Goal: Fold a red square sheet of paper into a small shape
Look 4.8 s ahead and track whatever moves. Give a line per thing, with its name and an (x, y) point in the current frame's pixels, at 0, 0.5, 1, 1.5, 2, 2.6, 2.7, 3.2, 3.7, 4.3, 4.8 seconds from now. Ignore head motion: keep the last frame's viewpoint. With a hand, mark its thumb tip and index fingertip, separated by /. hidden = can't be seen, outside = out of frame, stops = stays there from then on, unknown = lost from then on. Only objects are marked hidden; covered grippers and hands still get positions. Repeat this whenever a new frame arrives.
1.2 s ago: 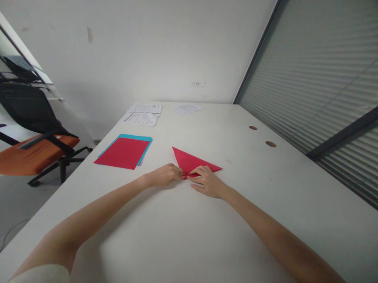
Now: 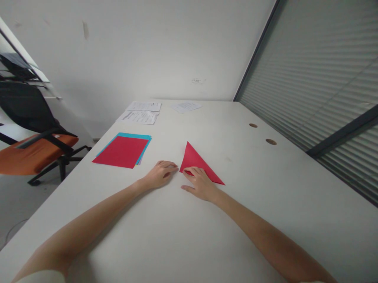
left hand: (169, 173)/(179, 170) (173, 172)/(181, 169) (189, 165)/(194, 164) (192, 166)/(194, 166) (191, 166)/(194, 166) (191, 166)/(195, 165) (191, 166)/(195, 165) (192, 166)/(195, 165) (191, 165)/(194, 165) (193, 162)/(197, 164) (181, 168)/(181, 165)
right hand: (181, 188)/(181, 173) (181, 187)/(181, 173) (180, 190)/(181, 174) (187, 192)/(186, 173) (212, 194)/(210, 179) (231, 175)/(225, 167) (222, 176)/(217, 167) (229, 199)/(223, 187) (222, 182)/(211, 179) (195, 184)/(185, 182) (186, 184)/(183, 176)

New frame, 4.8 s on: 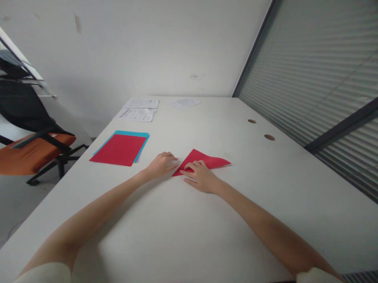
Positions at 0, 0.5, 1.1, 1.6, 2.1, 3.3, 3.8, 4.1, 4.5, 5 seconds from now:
red paper folded into a triangle: (200, 160) (199, 163) (199, 162) (194, 138) (195, 136) (196, 134) (204, 133) (190, 145) (186, 148) (187, 151)
left hand: (179, 165)/(179, 162) (178, 173)/(180, 171) (177, 173)/(180, 171) (168, 138)/(159, 122) (164, 128)/(162, 131) (157, 125)/(156, 128) (149, 120)/(148, 122) (175, 140)/(174, 134) (178, 142)/(176, 145) (176, 142)/(177, 149)
right hand: (184, 180)/(180, 173) (195, 154)/(201, 150) (195, 156)/(199, 150) (198, 132)/(199, 131) (203, 122)/(204, 125) (211, 118)/(212, 125) (216, 119)/(220, 129) (191, 131)/(193, 138) (184, 134)/(183, 136) (189, 131)/(188, 135)

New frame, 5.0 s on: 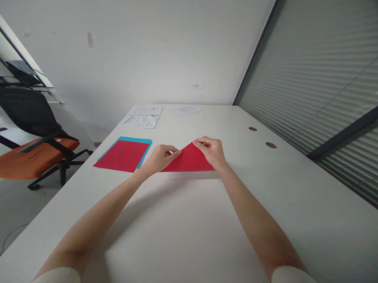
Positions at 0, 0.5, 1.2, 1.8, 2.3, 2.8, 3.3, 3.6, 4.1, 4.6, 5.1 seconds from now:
red paper folded into a triangle: (191, 160) (191, 166) (191, 167) (190, 168) (189, 169) (186, 171) (185, 169) (185, 169) (186, 169) (190, 170) (191, 170)
left hand: (181, 152)/(181, 157) (178, 159)/(180, 156) (181, 168)/(183, 167) (182, 169)/(184, 168) (180, 170)/(183, 169) (177, 169)/(183, 169) (179, 161)/(184, 160) (185, 158)/(185, 155) stops
right hand: (193, 141)/(192, 145) (191, 148)/(189, 150) (188, 154)/(187, 154) (190, 154)/(190, 153) (187, 163)/(187, 161) (187, 168)/(188, 162) (188, 168)/(187, 161) (188, 168)/(188, 161) (188, 168)/(188, 161) (191, 161)/(194, 158) (191, 162)/(192, 160)

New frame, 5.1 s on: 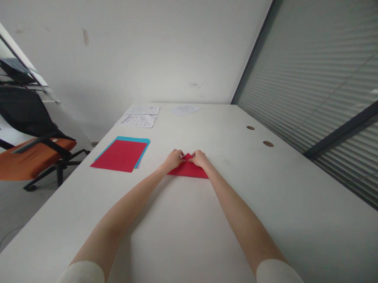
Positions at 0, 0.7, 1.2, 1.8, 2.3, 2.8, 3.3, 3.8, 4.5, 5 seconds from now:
red paper folded into a triangle: (189, 169) (187, 164) (192, 153) (195, 152) (196, 152) (202, 145) (207, 137) (210, 134) (202, 141) (191, 154)
left hand: (184, 160)/(183, 157) (185, 150)/(186, 152) (191, 139)/(191, 141) (192, 136)/(193, 138) (193, 136)/(193, 138) (189, 139)/(188, 136) (178, 126)/(177, 127) (171, 118)/(174, 122) (181, 131)/(180, 127) (188, 138)/(188, 141)
right hand: (189, 161)/(190, 159) (188, 150)/(187, 148) (195, 137)/(193, 139) (198, 134)/(196, 136) (198, 132)/(197, 134) (208, 126)/(207, 127) (228, 117)/(226, 118) (233, 115)/(231, 116) (209, 128)/(207, 131) (193, 136)/(191, 138)

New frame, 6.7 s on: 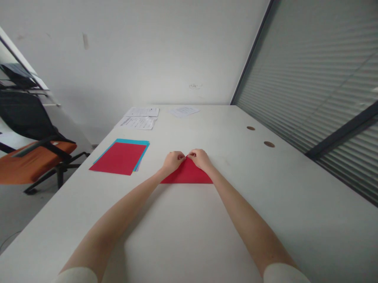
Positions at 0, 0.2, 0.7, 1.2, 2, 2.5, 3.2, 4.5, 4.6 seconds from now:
red paper folded into a triangle: (188, 173) (191, 173) (196, 171) stops
left hand: (184, 158)/(185, 160) (183, 161)/(187, 159) (187, 166)/(192, 169) (187, 167)/(190, 169) (187, 168)/(190, 169) (189, 171)/(191, 169) (193, 175)/(190, 170) (197, 180)/(191, 169) (197, 180)/(191, 169)
right hand: (188, 156)/(187, 157) (191, 156)/(189, 158) (194, 156)/(193, 158) (194, 157)/(194, 156) (193, 165)/(194, 163) (195, 166)/(194, 163) (195, 167)/(194, 163) (200, 185)/(194, 180) (199, 185)/(195, 179)

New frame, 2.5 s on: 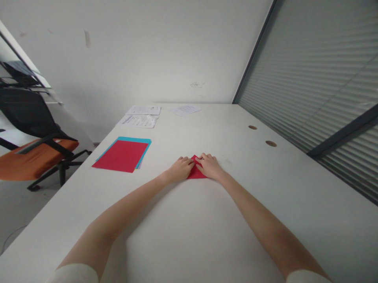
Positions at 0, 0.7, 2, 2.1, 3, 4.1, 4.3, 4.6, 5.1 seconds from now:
left hand: (191, 169)/(193, 167) (195, 173)/(192, 168) (199, 178)/(193, 167) stops
right hand: (197, 164)/(196, 161) (197, 165)/(196, 162) (202, 183)/(196, 177) (201, 183)/(197, 177) (203, 196)/(203, 179) (212, 195)/(210, 182) (221, 193)/(219, 183) (227, 183)/(226, 175) (199, 193)/(202, 178)

